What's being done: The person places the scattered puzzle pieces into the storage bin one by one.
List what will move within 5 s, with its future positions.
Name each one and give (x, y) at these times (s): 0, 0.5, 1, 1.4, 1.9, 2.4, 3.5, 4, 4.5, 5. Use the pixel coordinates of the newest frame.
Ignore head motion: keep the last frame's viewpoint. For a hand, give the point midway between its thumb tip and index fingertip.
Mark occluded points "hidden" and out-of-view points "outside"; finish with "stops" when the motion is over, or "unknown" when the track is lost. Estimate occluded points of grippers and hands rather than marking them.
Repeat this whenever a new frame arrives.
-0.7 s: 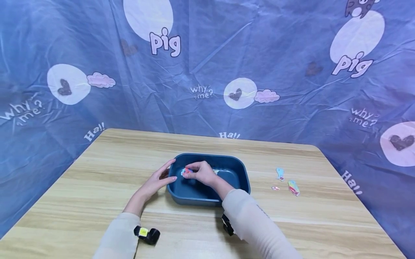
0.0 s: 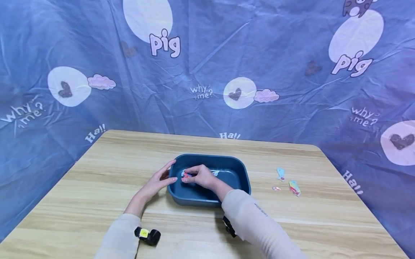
right hand: (186, 178) (185, 179) (183, 181) (182, 181) (182, 181) (183, 177) (212, 155) (243, 149) (268, 154) (285, 161)

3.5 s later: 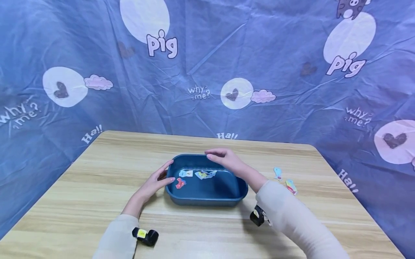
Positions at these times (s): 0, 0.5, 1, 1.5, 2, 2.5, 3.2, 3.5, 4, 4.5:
right hand: (210, 155) (240, 149) (265, 154) (281, 160) (285, 170) (285, 177) stops

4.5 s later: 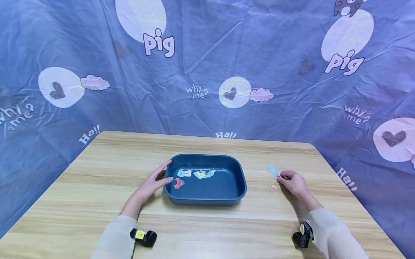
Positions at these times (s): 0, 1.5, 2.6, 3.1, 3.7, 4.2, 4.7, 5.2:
light blue dress-shaped puzzle piece: (274, 172) (272, 172) (271, 169) (265, 162) (259, 152) (247, 147) (235, 148) (219, 154)
right hand: (285, 178) (284, 178) (283, 173) (277, 167) (270, 157) (259, 152) (246, 153) (231, 158)

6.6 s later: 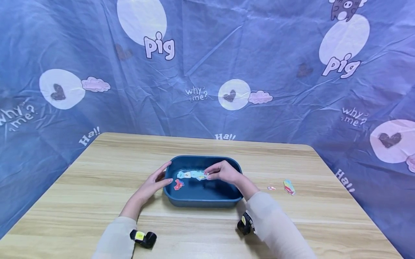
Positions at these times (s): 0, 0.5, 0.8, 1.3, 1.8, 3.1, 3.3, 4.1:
light blue dress-shaped puzzle piece: (199, 174) (198, 180) (198, 180) (196, 184) stops
right hand: (209, 177) (208, 181) (207, 182) (207, 182) (207, 183) (207, 185) (208, 185) (216, 172)

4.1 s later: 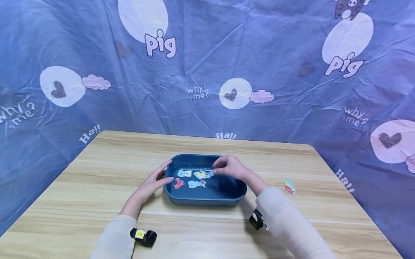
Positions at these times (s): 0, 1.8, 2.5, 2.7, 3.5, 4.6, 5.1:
right hand: (217, 171) (273, 175) (280, 184) (280, 185) (278, 189) (277, 189) (278, 185)

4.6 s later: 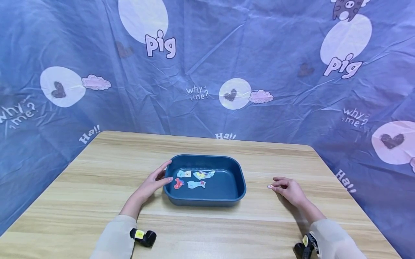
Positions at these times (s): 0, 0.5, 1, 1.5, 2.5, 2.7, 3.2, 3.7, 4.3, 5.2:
tiny pink and white puzzle piece: (270, 186) (270, 183) (268, 175) (263, 168) (239, 154) (234, 154) (221, 156) (208, 159) (195, 163) (181, 170)
right hand: (277, 189) (277, 185) (275, 178) (270, 169) (245, 156) (240, 156) (226, 158) (214, 161) (201, 165) (185, 171)

